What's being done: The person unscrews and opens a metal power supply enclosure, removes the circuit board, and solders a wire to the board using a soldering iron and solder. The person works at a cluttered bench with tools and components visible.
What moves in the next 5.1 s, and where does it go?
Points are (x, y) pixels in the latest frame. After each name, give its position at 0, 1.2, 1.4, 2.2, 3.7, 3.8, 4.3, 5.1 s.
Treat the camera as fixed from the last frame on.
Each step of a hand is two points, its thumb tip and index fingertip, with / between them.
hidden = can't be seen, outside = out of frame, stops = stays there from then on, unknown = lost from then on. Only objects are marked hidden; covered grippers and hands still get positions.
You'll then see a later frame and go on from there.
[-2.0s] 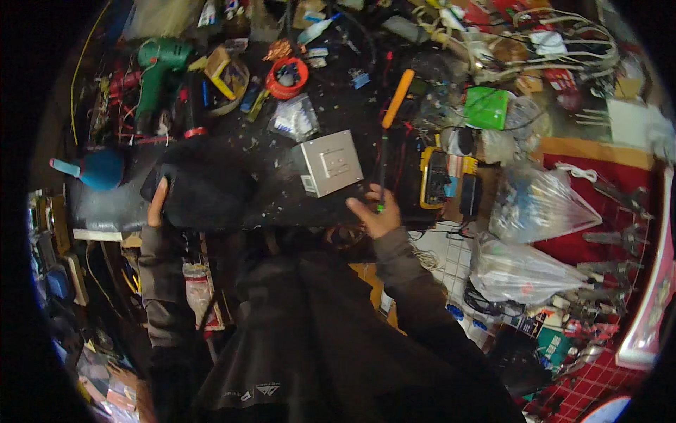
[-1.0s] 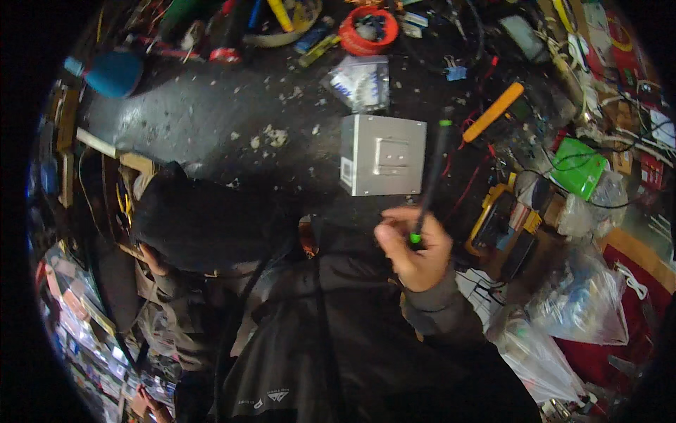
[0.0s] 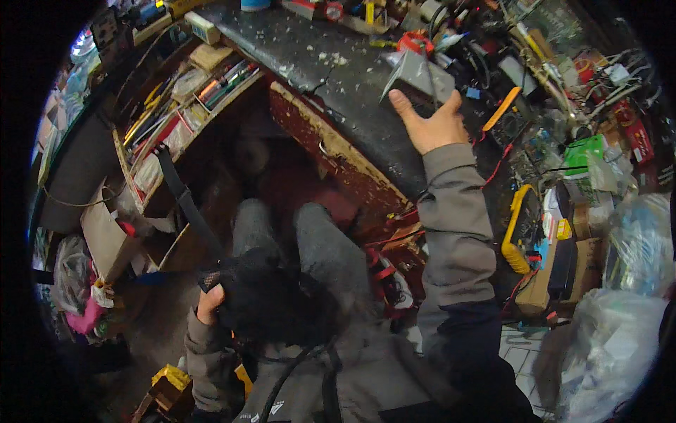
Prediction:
silver metal power supply enclosure: (418, 82) (409, 81) (411, 79) (405, 99) (403, 101) (403, 101) (411, 93) (411, 91)
black and green screwdriver: hidden (479, 84) (503, 71) (579, 12) (499, 20) (498, 20) (484, 4) outside
black fabric pouch with strap: (272, 298) (316, 264) stops
left hand: (218, 291)/(237, 277) (329, 133)/(331, 71) (384, 129)/(374, 52) (372, 144)/(371, 69) (375, 144)/(369, 70) (377, 144)/(369, 70) (386, 133)/(374, 64) (391, 134)/(371, 57)
right hand: (390, 98)/(462, 97) (460, 94)/(464, 89) (511, 93)/(497, 76) (588, 6)/(594, 10) (526, 25)/(559, 12) (517, 19)/outside outside/(525, 0) outside

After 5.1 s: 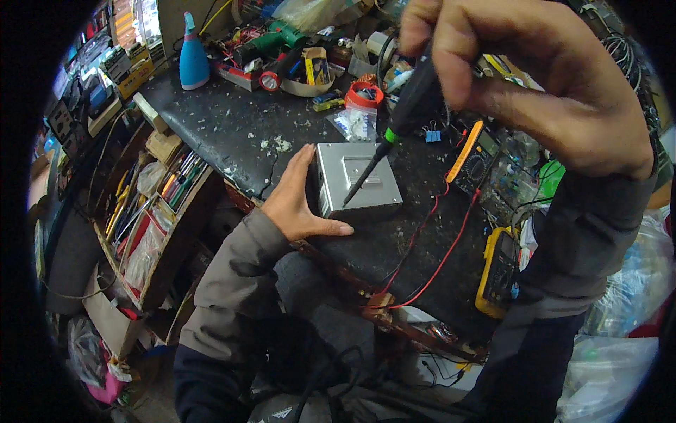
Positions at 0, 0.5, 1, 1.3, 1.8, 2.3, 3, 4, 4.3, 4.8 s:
silver metal power supply enclosure: (357, 180) (364, 178) (360, 196) (361, 197) (364, 189) (359, 181) stops
black and green screwdriver: (402, 116) (389, 106) (395, 92) (390, 91) (415, 99) (411, 88) (426, 102) (455, 118) (447, 104) (479, 125)
left hand: (344, 226)/(312, 142) (364, 197)/(365, 184) (355, 196)/(353, 176) (353, 197)/(359, 187) (365, 198)/(349, 184) (346, 214)/(341, 200) (345, 213)/(336, 203) (404, 328)/(401, 308) (426, 332)/(449, 311) (438, 319)/(449, 306)
right hand: (389, 88)/(419, 78) (436, 70)/outside (348, 168)/(359, 156) (353, 169)/(352, 143) (352, 168)/(358, 140) (358, 159)/(354, 120) (376, 163)/(377, 134) (423, 168)/(421, 152) (414, 160)/(419, 145) (470, 72)/(451, 78)

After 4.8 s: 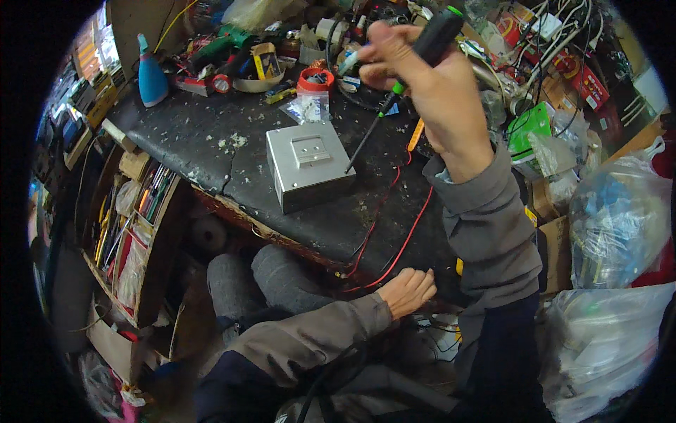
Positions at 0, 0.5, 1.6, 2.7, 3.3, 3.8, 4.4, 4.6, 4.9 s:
silver metal power supply enclosure: (309, 163) (303, 150) (294, 148) (292, 150) (293, 152) (295, 147) (299, 143) (294, 147) (309, 164)
black and green screwdriver: (407, 77) (411, 84) (392, 63) (416, 72) (434, 75) (413, 76) (404, 75) (453, 44) (446, 38)
left hand: (421, 292)/(431, 277) (356, 177)/(349, 149) (369, 149)/(353, 152) (357, 176)/(351, 163) (360, 178)/(355, 167) (348, 180)/(339, 171) (342, 177)/(331, 169) (348, 173)/(333, 166) (308, 107)/(301, 119)
right hand: (381, 26)/(373, 40) outside/(428, 25) (402, 46)/outside (374, 129)/(374, 115) (375, 129)/(388, 118) (363, 132)/(368, 116) (367, 128)/(360, 96) (398, 83)/(389, 50) (387, 70)/(385, 49)

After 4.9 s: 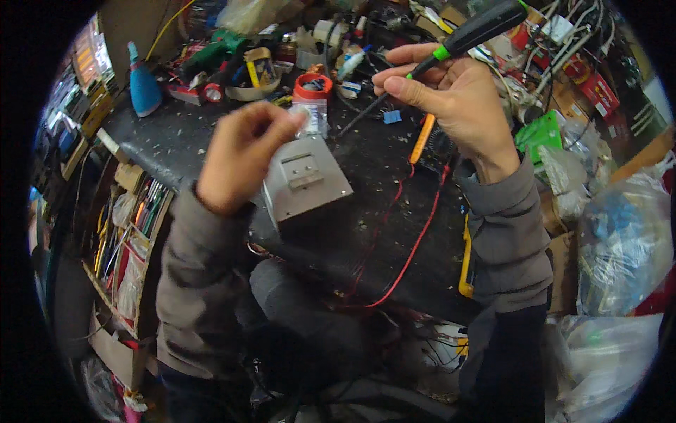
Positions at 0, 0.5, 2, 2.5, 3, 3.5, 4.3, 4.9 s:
black and green screwdriver: (454, 44) (322, 36) (262, 105) hidden hidden hidden (264, 133) (259, 81)
left hand: (300, 124)/(293, 136) (226, 122)/(238, 131) (269, 124)/(271, 117) (273, 109)/(275, 102) (270, 102)/(268, 95) (273, 106)/(253, 119) (280, 118)/(273, 112) (276, 130)/(263, 127)
right hand: (386, 82)/(384, 56) (277, 93)/(280, 77) unknown

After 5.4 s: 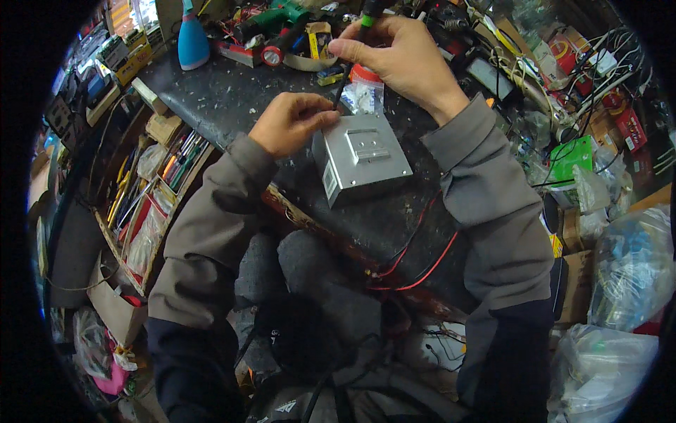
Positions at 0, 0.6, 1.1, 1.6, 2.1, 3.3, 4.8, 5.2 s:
black and green screwdriver: (370, 13) outside outside outside (450, 20) (432, 34) (436, 23) (446, 18)
left hand: (337, 119)/(333, 115) (336, 101)/(331, 97) (336, 126)/(330, 122) (332, 119)/(330, 119) (302, 79)/(310, 87) (395, 100)/(385, 108) (396, 103)/(378, 95) (382, 115)/(374, 104)
right hand: (334, 52)/(339, 43) (336, 52)/(332, 22) (341, 45)/(336, 20) (398, 32)/(397, 14) (406, 56)/(406, 42) outside (388, 72)/(392, 66) (390, 68)/(387, 49)

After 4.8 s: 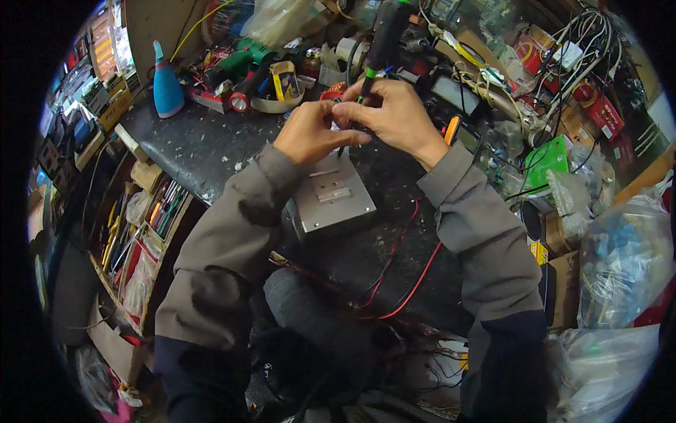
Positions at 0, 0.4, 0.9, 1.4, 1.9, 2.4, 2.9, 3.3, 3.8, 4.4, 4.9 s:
silver metal power supply enclosure: (328, 197) (328, 197) (328, 197) (328, 197) (328, 197) (328, 197) (324, 191) (304, 171) (310, 182) (305, 177) (319, 179)
black and green screwdriver: (377, 58) (378, 55) (387, 57) (388, 64) (419, 81) (400, 226) hidden hidden hidden hidden hidden
left hand: (357, 139)/(340, 133) (345, 153)/(338, 142) (334, 159)/(331, 156) (334, 158)/(328, 153) (333, 131)/(326, 130) (231, 179)/(242, 180) (253, 198)/(271, 212) (273, 183)/(297, 203) (266, 180)/(272, 164) (302, 151)/(294, 125) (321, 175)/(299, 127)
right hand: (343, 111)/(348, 103) (343, 108)/(340, 88) (345, 108)/(344, 95) (344, 107)/(341, 88) (395, 125)/(395, 107) (327, 158)/(366, 121) (298, 193)/(348, 132) (315, 164)/(319, 137) (321, 201)/(328, 119) (325, 222)/(337, 139) (330, 221)/(354, 139)

